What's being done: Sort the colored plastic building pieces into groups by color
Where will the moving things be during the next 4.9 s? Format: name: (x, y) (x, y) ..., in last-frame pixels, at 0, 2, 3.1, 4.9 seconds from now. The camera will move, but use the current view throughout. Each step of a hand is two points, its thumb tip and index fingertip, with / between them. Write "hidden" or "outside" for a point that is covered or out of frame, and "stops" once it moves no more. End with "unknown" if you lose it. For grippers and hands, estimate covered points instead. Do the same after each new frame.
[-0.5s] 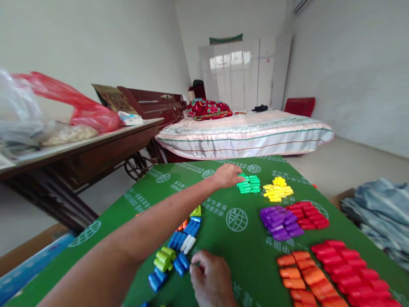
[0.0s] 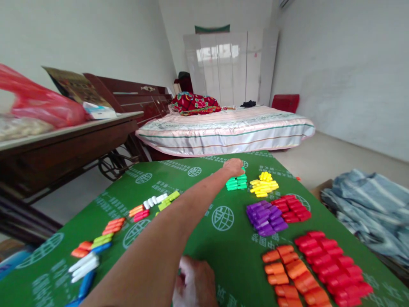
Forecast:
green plastic piece: (242, 171) (230, 182) stops
green plastic piece: hidden outside (175, 245) (230, 179)
left hand: (243, 173)/(240, 171) outside (168, 262)/(177, 245) (232, 173)/(228, 172)
right hand: (180, 277)/(171, 275) (179, 287)/(178, 288) (178, 276)/(170, 283) (178, 277)/(170, 276)

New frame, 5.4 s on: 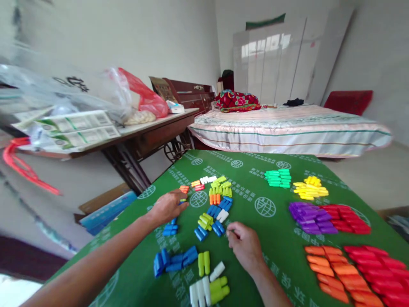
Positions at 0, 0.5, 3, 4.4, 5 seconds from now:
lime green plastic piece: (208, 218) (208, 218) (251, 201) (262, 194) (263, 196)
left hand: (187, 203)/(188, 201) (165, 230)/(168, 227) (167, 195)/(164, 198) stops
right hand: (229, 231)/(225, 234) (228, 234)/(228, 234) (248, 206)/(253, 198) (264, 199)/(259, 188) (232, 187)/(226, 188)

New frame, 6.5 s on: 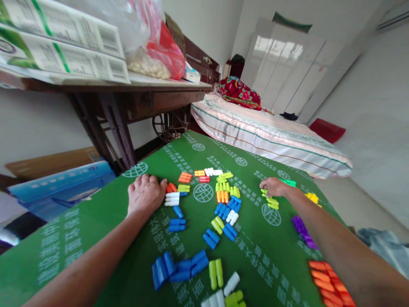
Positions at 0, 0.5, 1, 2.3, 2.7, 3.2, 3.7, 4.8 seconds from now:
lime green plastic piece: (235, 192) (235, 192) (235, 192) (249, 188) (255, 189) (259, 198) stops
lime green plastic piece: (228, 175) (228, 175) (228, 175) (228, 175) (228, 175) (228, 175) (229, 176) (257, 191)
right hand: (268, 197)/(260, 190) (270, 196)/(261, 191) (253, 190)/(247, 186) (253, 195)/(246, 187) (260, 197)/(255, 189) (252, 190)/(251, 182) (233, 181)/(226, 179) (265, 203)/(260, 198)

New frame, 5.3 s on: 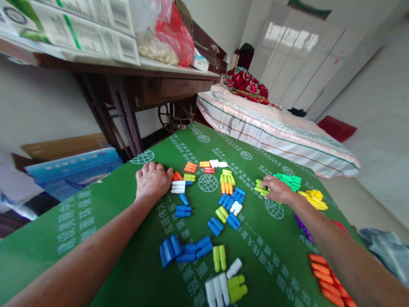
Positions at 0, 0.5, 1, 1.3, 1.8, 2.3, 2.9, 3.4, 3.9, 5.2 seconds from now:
lime green plastic piece: (231, 180) (231, 180) (230, 179) (228, 178) (267, 179) (273, 187) hidden hidden hidden hidden
lime green plastic piece: (227, 172) (227, 172) (227, 172) (227, 172) (227, 172) (227, 172) (227, 172) (238, 178) (267, 184) hidden
lime green plastic piece: (224, 178) (224, 178) (224, 178) (224, 178) (224, 178) (224, 178) (224, 178) (224, 178) (224, 178) (259, 176)
right hand: (266, 198)/(261, 190) (250, 189)/(245, 182) (230, 181)/(229, 177) (231, 182)/(228, 178) (270, 183)/(263, 173) (279, 192)/(269, 181) (235, 179)/(230, 174) (241, 180)/(235, 175) (270, 193)/(260, 187) (261, 181)/(255, 175)

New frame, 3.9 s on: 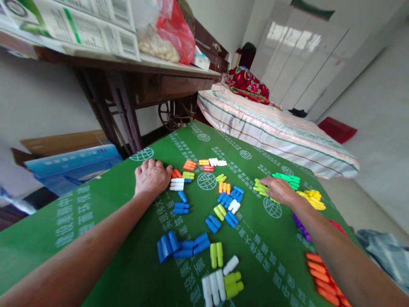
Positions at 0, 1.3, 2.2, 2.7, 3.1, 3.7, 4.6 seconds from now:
lime green plastic piece: (221, 178) (258, 176) hidden hidden hidden hidden hidden
lime green plastic piece: (189, 175) (189, 175) (189, 175) (189, 175) (187, 179) (267, 185) (270, 191)
right hand: (268, 192)/(259, 186) (259, 180)/(253, 174) (254, 182)/(249, 175) (197, 180)/(189, 179) (191, 179)/(186, 181) (270, 192)/(260, 182) (271, 193)/(264, 188)

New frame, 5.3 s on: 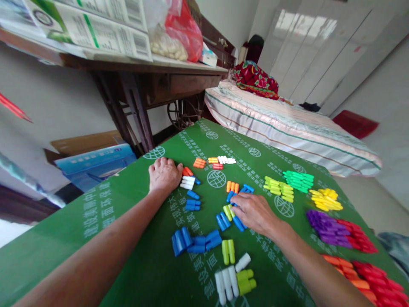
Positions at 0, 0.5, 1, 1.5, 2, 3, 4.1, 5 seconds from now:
lime green plastic piece: (228, 212) (223, 208) (285, 170) (279, 179) (278, 179) hidden hidden hidden
lime green plastic piece: (246, 281) (246, 281) (246, 281) (246, 281) (246, 281) (246, 281) (276, 175) (268, 175)
right hand: (234, 207)/(234, 210) (224, 213)/(223, 211) (288, 175)/(282, 172) (288, 182)/(274, 180) (284, 181)/(276, 180) (256, 259)/(257, 256) (277, 183)/(273, 179) (270, 176)/(267, 175)

